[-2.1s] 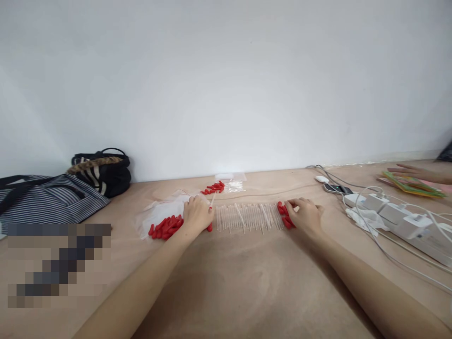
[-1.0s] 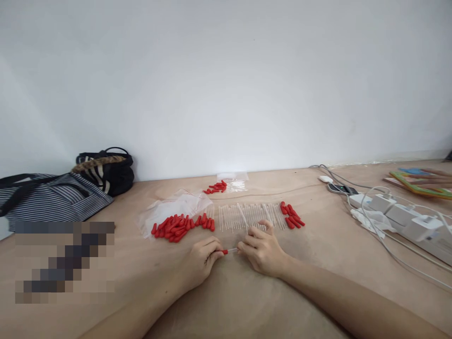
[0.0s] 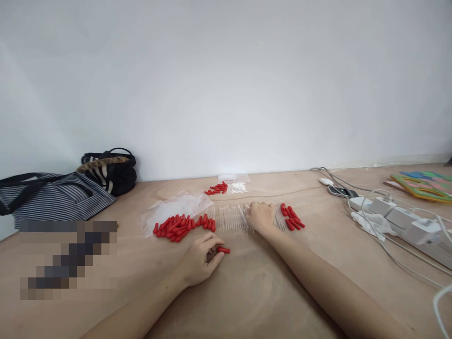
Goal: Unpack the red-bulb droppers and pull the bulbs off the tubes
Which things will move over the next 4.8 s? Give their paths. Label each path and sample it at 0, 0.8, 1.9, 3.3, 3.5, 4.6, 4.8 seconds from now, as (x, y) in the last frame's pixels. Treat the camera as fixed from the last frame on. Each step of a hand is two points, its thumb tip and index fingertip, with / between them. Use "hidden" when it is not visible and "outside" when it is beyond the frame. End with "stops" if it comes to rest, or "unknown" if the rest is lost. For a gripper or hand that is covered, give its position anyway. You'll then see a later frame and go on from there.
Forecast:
red rubber bulb: (223, 250) (239, 229) hidden hidden hidden hidden hidden
red rubber bulb: hidden hidden (222, 245) (211, 242) (211, 241) (291, 207) (290, 209)
clear dropper tube: hidden hidden (234, 241) (254, 211) (253, 212) hidden hidden
left hand: (221, 251)/(227, 249) (218, 236)/(216, 233) (219, 248)/(218, 250) (207, 244)/(214, 244) (208, 243)/(213, 244) (209, 230)/(216, 224) (214, 228)/(217, 229)
right hand: (251, 209)/(251, 213) (240, 232)/(236, 230) (239, 242)/(236, 236) (257, 208)/(258, 216) (254, 209)/(255, 215) (294, 210)/(293, 210) (292, 213)/(291, 212)

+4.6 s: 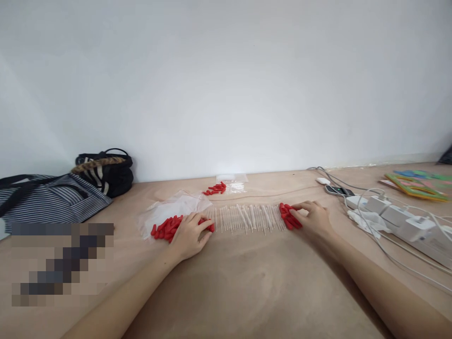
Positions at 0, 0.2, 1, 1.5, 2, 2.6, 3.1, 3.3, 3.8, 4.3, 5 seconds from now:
red rubber bulb: hidden (211, 223) (229, 244) (227, 245) (216, 241) (220, 239) (243, 233) (280, 212) (288, 211) hidden hidden
clear dropper tube: hidden hidden (238, 242) (237, 244) (258, 212) hidden hidden hidden hidden hidden hidden
red rubber bulb: hidden hidden hidden hidden hidden hidden hidden hidden (193, 227) (227, 243) (227, 246)
red rubber bulb: hidden hidden hidden hidden hidden hidden hidden hidden hidden (298, 239) (325, 227)
left hand: (208, 231)/(214, 225) (213, 230)/(216, 230) (215, 248)/(226, 252) (226, 244)/(226, 251) (218, 241)/(222, 244) (217, 242)/(219, 237) (219, 240)/(218, 234) (203, 227)/(202, 225) (196, 224)/(196, 228) (222, 244)/(224, 245) (227, 246)/(226, 252)
right hand: (292, 210)/(291, 210) (290, 213)/(289, 212) (243, 241)/(239, 235) (243, 241)/(242, 242) (261, 217)/(255, 214) (257, 211)/(257, 218) (249, 234)/(244, 232) (285, 216)/(281, 214) (293, 215)/(290, 212) (238, 246)/(235, 237) (239, 242)/(241, 243)

